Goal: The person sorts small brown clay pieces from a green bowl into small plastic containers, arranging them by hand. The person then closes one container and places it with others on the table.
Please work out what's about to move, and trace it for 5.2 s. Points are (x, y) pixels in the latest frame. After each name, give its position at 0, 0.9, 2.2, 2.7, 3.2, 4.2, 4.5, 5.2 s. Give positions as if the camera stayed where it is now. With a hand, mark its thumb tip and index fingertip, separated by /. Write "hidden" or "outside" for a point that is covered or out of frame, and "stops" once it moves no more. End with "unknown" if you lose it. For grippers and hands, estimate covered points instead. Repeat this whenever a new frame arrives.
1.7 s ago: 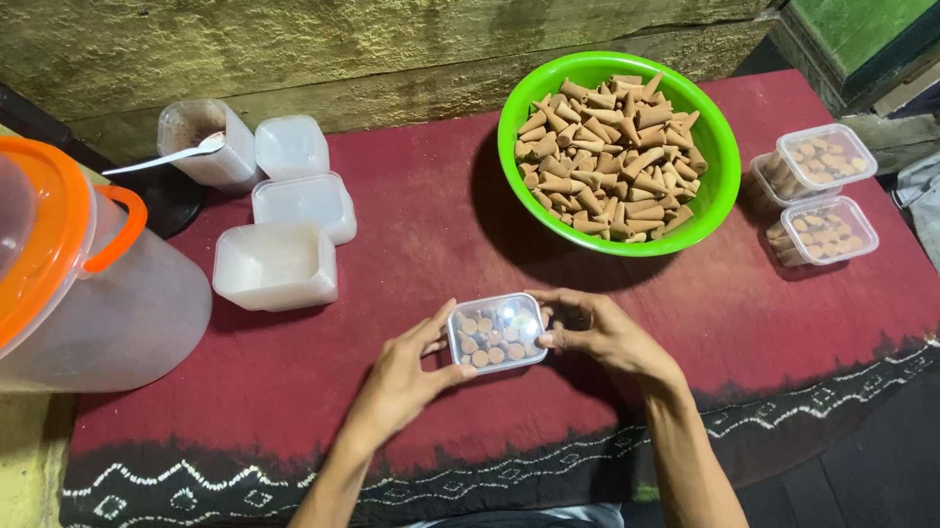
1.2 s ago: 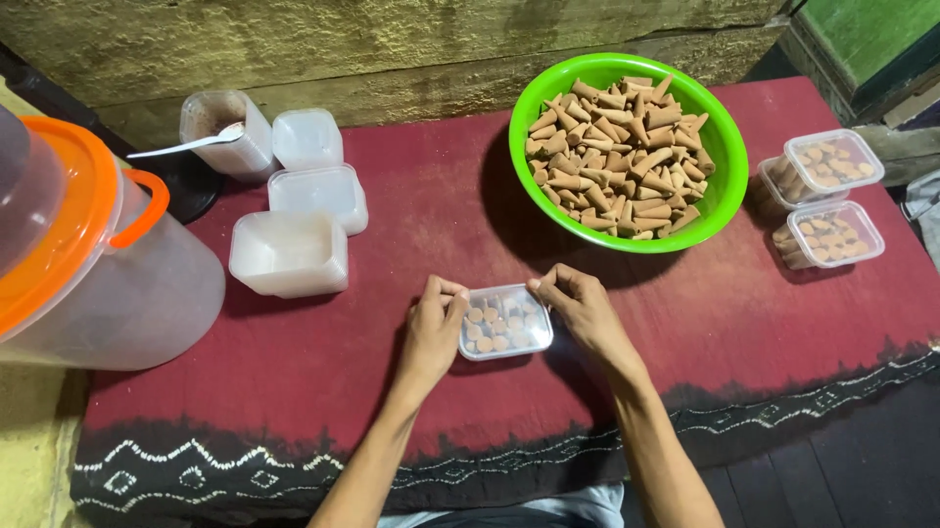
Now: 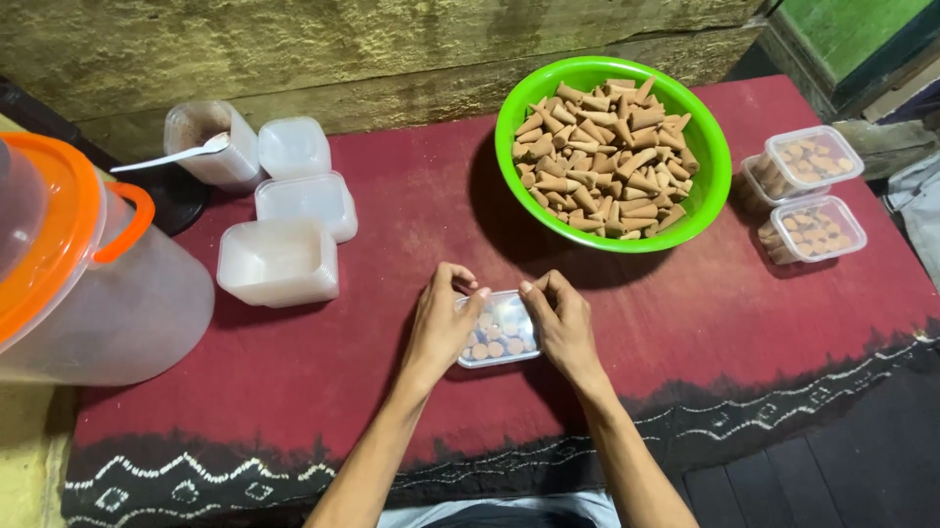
left hand: (486, 295)/(470, 282) (483, 384)/(473, 295) (500, 372)/(473, 292) (477, 339)/(476, 290) (476, 297)/(471, 281) (490, 304)/(480, 287) (450, 321)/(452, 305) (476, 377)/(457, 307)
right hand: (524, 286)/(526, 302) (527, 283)/(528, 298) (516, 368)/(525, 300) (540, 329)/(526, 307) (519, 291)/(534, 308) (528, 299)/(524, 310) stops

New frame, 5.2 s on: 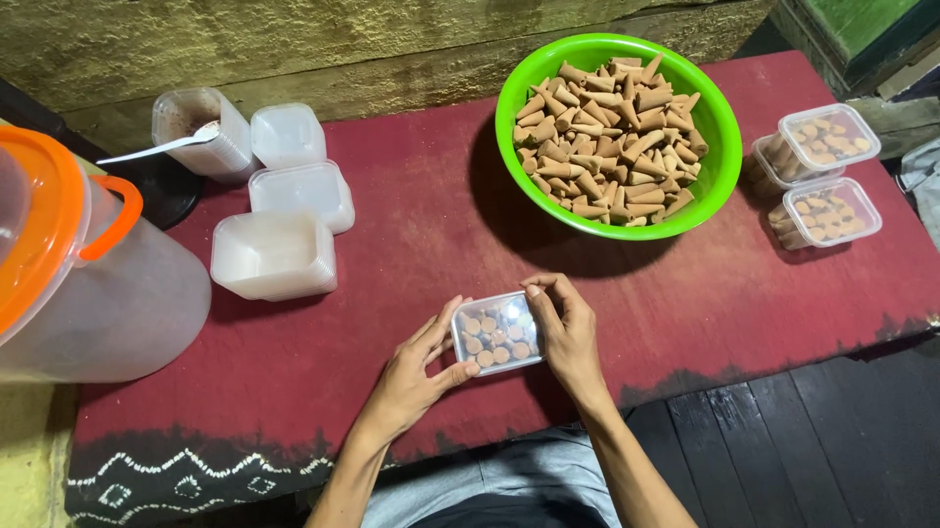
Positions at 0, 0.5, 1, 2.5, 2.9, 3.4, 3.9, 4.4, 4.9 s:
clear lidded container of clay cones: (496, 333) (504, 334) (506, 333) (696, 290) (734, 267) (859, 203) (859, 198) stops
left hand: (478, 368)/(458, 297) (485, 370)/(462, 298) (488, 371)/(461, 298) (655, 306)/(652, 270) (706, 296)/(687, 258) (817, 236)/(820, 220) (801, 215)/(789, 198) (817, 215)/(798, 200) (818, 210)/(799, 199)
right hand: (533, 289)/(524, 287) (545, 329)/(528, 287) (503, 373)/(523, 287) (735, 314)/(750, 289) (754, 298)/(782, 274) (882, 212)/(914, 202) (879, 211)/(909, 202) (880, 206)/(910, 197) (911, 202)/(912, 199)

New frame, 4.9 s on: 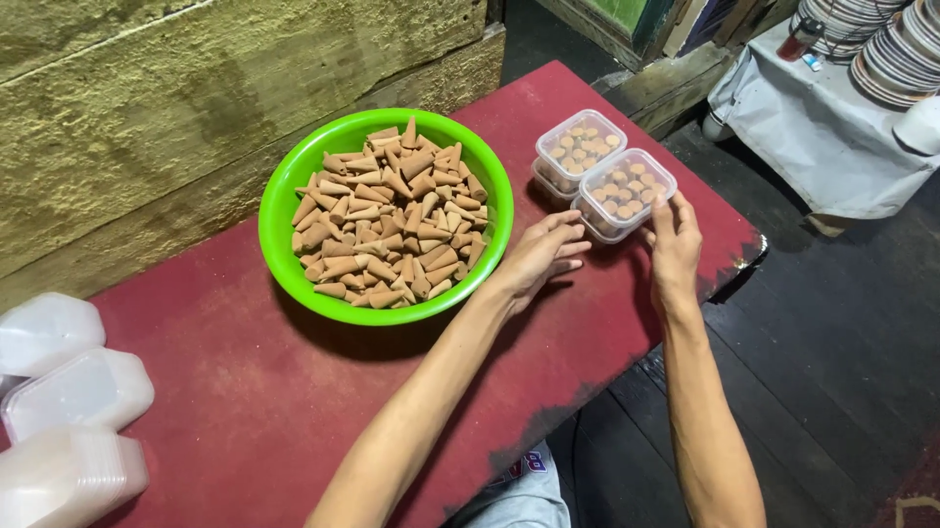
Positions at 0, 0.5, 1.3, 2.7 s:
empty clear plastic container: (41, 478) (41, 478) (41, 478) (97, 497)
left hand: (584, 228)/(579, 212) (469, 354)/(489, 335) outside outside
right hand: (656, 191)/(664, 182) (625, 278)/(634, 264) (185, 482)/(194, 475) (124, 491)/(103, 473)

